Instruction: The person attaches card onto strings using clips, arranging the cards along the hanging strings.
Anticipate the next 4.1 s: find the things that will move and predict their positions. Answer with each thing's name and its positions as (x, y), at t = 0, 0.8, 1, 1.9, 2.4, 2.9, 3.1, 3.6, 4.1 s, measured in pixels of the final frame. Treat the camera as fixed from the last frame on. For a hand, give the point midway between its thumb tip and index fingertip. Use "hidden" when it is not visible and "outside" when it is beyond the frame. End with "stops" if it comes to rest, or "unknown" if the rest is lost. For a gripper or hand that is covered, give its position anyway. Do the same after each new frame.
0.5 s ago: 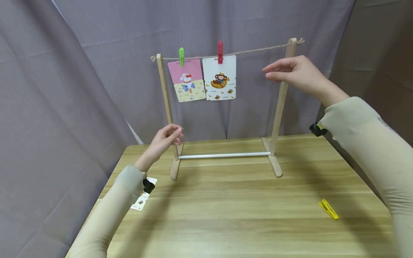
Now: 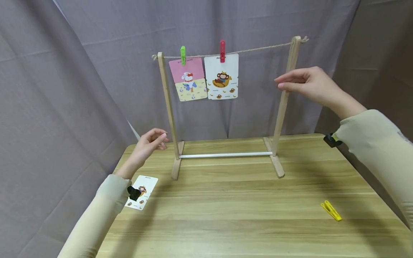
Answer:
left hand: (174, 135) (165, 146) (161, 147) (153, 153) (152, 159) (152, 166) (152, 168) (152, 173) (149, 176)
right hand: (284, 85) (313, 92) (324, 93) (339, 110) (338, 122) (332, 129) (330, 133) (326, 143) (327, 155)

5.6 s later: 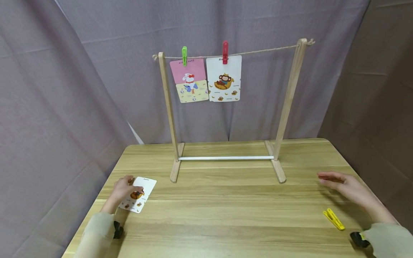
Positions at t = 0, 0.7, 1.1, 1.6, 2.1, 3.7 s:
right hand: (325, 176) (324, 177) (324, 178) (324, 177) (322, 178) (329, 202)

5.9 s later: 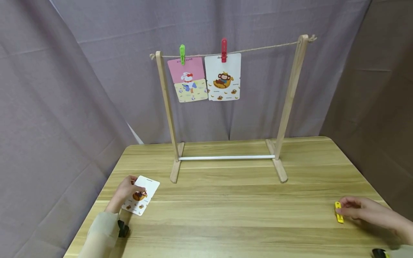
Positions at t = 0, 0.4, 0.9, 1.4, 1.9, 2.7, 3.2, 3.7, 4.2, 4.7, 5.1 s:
white monkey card: (140, 195) (140, 194) (138, 190) (136, 188) (134, 186) (130, 177) (127, 171) (125, 165) (124, 158) (123, 149) (121, 141)
yellow clothespin: (339, 212) (339, 203) (339, 195) (341, 192) (341, 191) (340, 190) (342, 185) (339, 178) (338, 172) (343, 165) (349, 158)
left hand: (149, 184) (149, 183) (146, 179) (143, 175) (141, 173) (137, 166) (133, 161) (131, 155) (131, 149) (129, 140) (127, 133)
right hand: (344, 209) (343, 199) (344, 188) (344, 187) (345, 187) (344, 188) (346, 181) (343, 175) (345, 168) (350, 160) (356, 152)

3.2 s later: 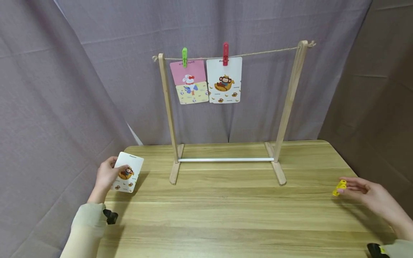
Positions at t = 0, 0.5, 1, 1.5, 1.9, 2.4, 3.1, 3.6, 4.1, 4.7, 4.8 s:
white monkey card: (127, 172) (125, 166) (124, 158) (123, 150) (122, 142) (122, 137) (133, 132) (144, 130) (158, 126) (185, 125) (188, 126)
yellow clothespin: (339, 188) (337, 181) (336, 174) (341, 168) (346, 161) (344, 158) (344, 160) (342, 161) stops
left hand: (133, 162) (131, 156) (131, 149) (129, 141) (127, 134) (128, 128) (140, 123) (151, 121) (165, 117) (191, 117) (194, 117)
right hand: (344, 184) (341, 177) (343, 170) (348, 163) (354, 155) (350, 154) (350, 155) (348, 156) stops

